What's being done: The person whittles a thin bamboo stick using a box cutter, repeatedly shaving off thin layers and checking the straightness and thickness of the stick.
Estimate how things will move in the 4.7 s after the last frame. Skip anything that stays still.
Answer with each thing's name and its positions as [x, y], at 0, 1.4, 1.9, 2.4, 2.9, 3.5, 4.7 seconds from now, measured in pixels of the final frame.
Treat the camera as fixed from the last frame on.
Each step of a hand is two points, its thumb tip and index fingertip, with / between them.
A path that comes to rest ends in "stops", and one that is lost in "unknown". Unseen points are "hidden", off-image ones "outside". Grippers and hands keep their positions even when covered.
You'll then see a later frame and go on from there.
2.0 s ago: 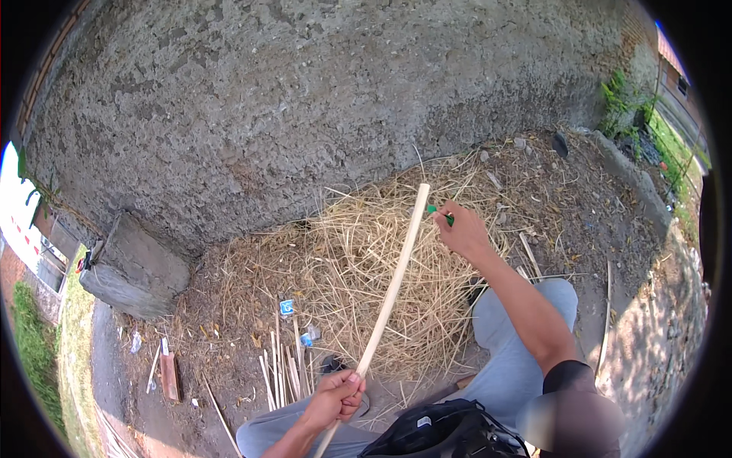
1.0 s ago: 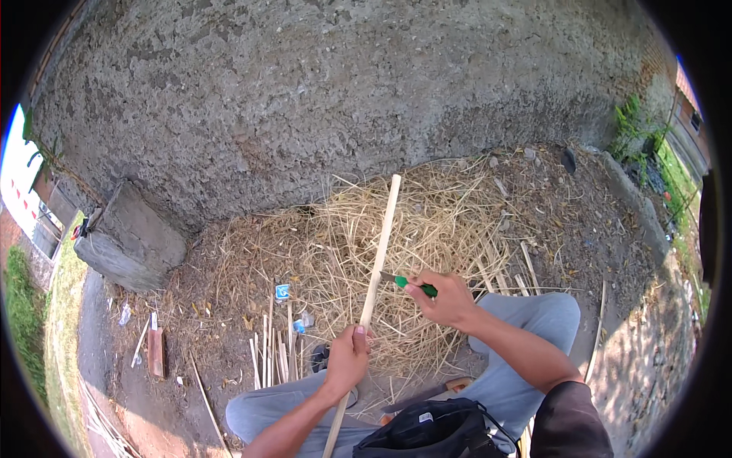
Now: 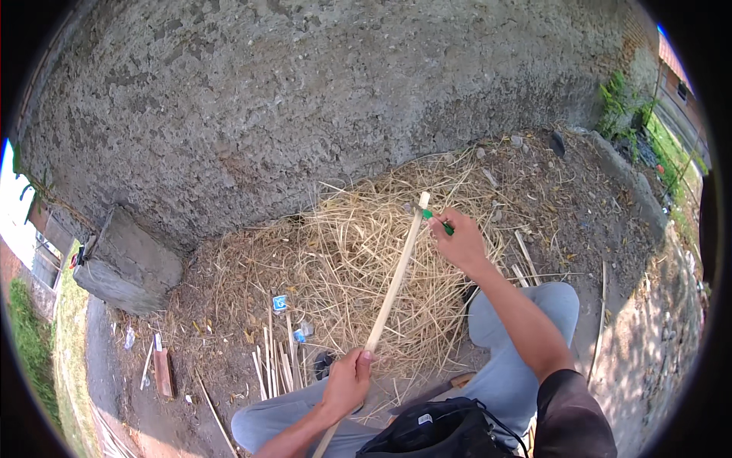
thin bamboo stick: [380, 326] [358, 325] [376, 328] [359, 326] [350, 329] [351, 328] [344, 337]
green box cutter: [436, 220] [381, 308] [426, 241] [391, 278] [456, 223] [372, 331] [399, 279]
left hand: [370, 355]/[372, 361] [351, 349]/[352, 353] [364, 365]/[363, 368] [355, 360]/[356, 366] [342, 365]/[344, 373] [343, 344]/[356, 356] [340, 349]/[348, 361]
right hand: [432, 223]/[438, 225] [380, 312]/[389, 307] [419, 248]/[427, 250] [394, 277]/[400, 272] [451, 221]/[457, 226] [373, 336]/[381, 331] [393, 288]/[401, 290]

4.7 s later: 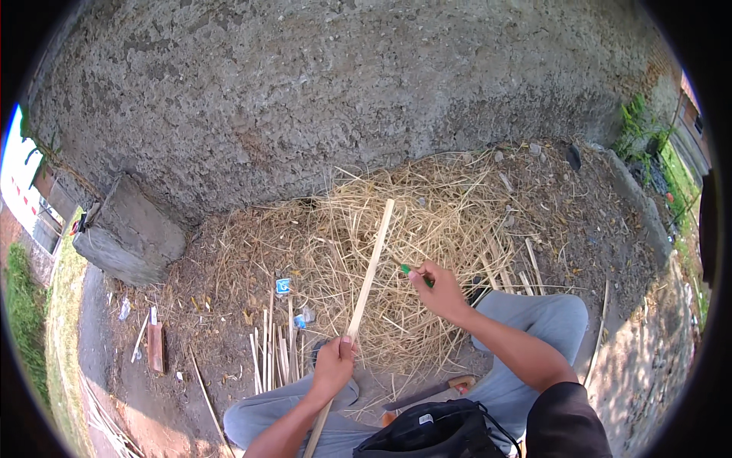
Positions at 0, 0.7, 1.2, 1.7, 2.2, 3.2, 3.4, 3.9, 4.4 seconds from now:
thin bamboo stick: [353, 327] [372, 332] [369, 331] [354, 319] [372, 315] [418, 344] [381, 333] [382, 331] [370, 331]
green box cutter: [415, 274] [415, 261] [411, 264] [457, 236] [447, 257] [487, 235] [471, 250] [429, 276] [390, 334]
left hand: [348, 339]/[354, 353] [363, 357]/[362, 367] [358, 359]/[358, 370] [340, 351]/[341, 365] [347, 342]/[354, 366] [377, 377]/[369, 401] [358, 359]/[354, 386] [365, 348]/[377, 362] [357, 348]/[368, 364]
right hand: [409, 282]/[415, 284] [414, 264]/[417, 261] [406, 270]/[410, 268] [452, 236]/[457, 242] [445, 261]/[447, 265] [481, 240]/[485, 243] [472, 251]/[478, 254] [427, 279]/[431, 283] [391, 336]/[396, 330]

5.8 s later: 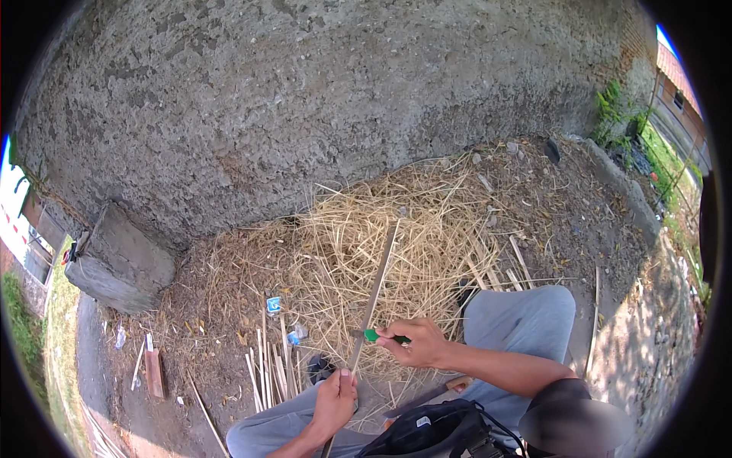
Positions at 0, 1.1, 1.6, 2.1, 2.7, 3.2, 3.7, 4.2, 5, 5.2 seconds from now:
thin bamboo stick: [360, 339] [375, 349] [358, 342] [366, 345] [341, 333] [350, 331] [358, 339] [327, 323] [352, 255] [389, 240]
green box cutter: [382, 337] [418, 262] [398, 282] [417, 237] [444, 235] [411, 233] [414, 221] [449, 235] [430, 230] [467, 210]
left hand: [347, 372]/[353, 387] [358, 381]/[366, 397] [344, 374]/[352, 388] [371, 373]/[361, 388] [354, 384]/[342, 386] [357, 384]/[349, 389] [363, 393]/[353, 396] [346, 360]/[329, 364] [352, 271]/[340, 236] [361, 282]/[318, 227]
right hand: [385, 334]/[394, 331] [410, 271]/[414, 270] [397, 286]/[406, 281] [419, 248]/[419, 242] [449, 240]/[448, 237] [424, 236]/[423, 229] [424, 218]/[424, 215] [443, 251]/[453, 244] [410, 221]/[403, 232] [451, 193]/[443, 201]

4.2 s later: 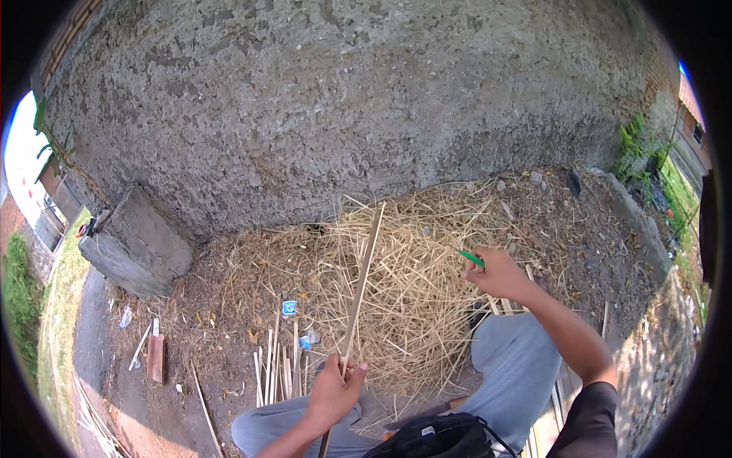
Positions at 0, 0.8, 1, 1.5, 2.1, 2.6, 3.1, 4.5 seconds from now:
thin bamboo stick: [350, 330] [383, 268] [418, 258] [437, 223] [429, 224] [425, 228] [426, 231] [429, 235]
green box cutter: [474, 259] [458, 252] [494, 236] [557, 217] [557, 218] [549, 222] [553, 226] [541, 217]
left hand: [364, 367]/[346, 370] [381, 283]/[374, 248] [388, 294]/[355, 238] [333, 284]/[295, 252] [242, 261]/[253, 257] [242, 264]/[251, 261] [248, 263]/[252, 260] [246, 272]/[240, 263]
right hand: [467, 273]/[476, 268] [440, 242]/[433, 252] [480, 219]/[472, 226] [556, 196]/[549, 200] [556, 198]/[551, 202] [551, 199]/[546, 204] [557, 204]/[551, 208] [537, 200]/[534, 198]

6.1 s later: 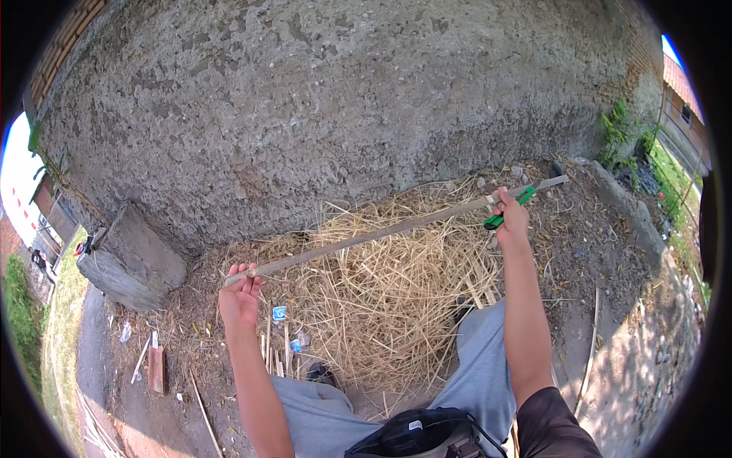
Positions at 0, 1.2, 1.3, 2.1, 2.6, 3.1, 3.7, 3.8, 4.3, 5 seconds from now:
thin bamboo stick: [396, 229] [379, 236] [364, 244] [342, 297] [350, 297] [345, 305] [352, 306] [351, 307] [350, 312] [358, 322]
green box cutter: [514, 205] [479, 219] [465, 228] [405, 259] [396, 261] [403, 290] [404, 294] [405, 294] [399, 281] [387, 296]
left hand: [241, 276]/[236, 265] [296, 277]/[254, 262] [335, 284]/[309, 264] [339, 302]/[346, 309] [344, 296]/[358, 307] [339, 305]/[354, 319] [345, 305]/[358, 319] unknown
right hand: [504, 188]/[500, 189] [466, 200]/[459, 203] [451, 210]/[443, 214] [384, 267]/[387, 280] [382, 262]/[389, 265] [469, 248]/[381, 287] [453, 240]/[387, 294] [455, 241]/[390, 296] [389, 292]/[404, 304] [393, 294]/[397, 296]

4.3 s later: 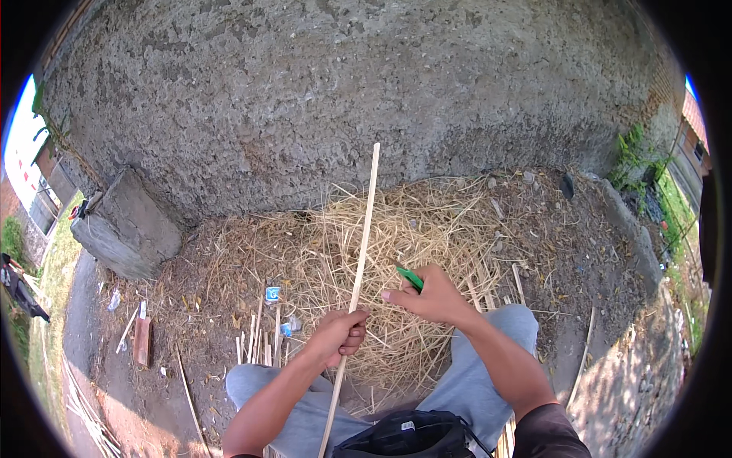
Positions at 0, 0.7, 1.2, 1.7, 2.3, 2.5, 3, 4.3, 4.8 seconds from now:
thin bamboo stick: [353, 305] [360, 316] [358, 320] [360, 317] [362, 314] [363, 313] [363, 313] [347, 320] [353, 319]
green box cutter: [413, 278] [393, 291] [397, 293] [396, 297] [398, 295] [399, 293] [400, 282] [404, 266] [387, 297]
left hand: [365, 306]/[360, 322] [382, 327]/[367, 336] [372, 325]/[361, 341] [371, 326]/[362, 330] [372, 325]/[361, 336] [371, 325]/[364, 332] [373, 324]/[365, 329] [351, 318]/[357, 327] [350, 311]/[355, 326]
right hand: [401, 289]/[415, 304] [400, 289]/[403, 291] [400, 293]/[402, 294] [398, 296]/[398, 296] [397, 293]/[397, 293] [398, 294]/[397, 293] [403, 282]/[406, 284] [401, 273]/[414, 274] [385, 297]/[387, 296]

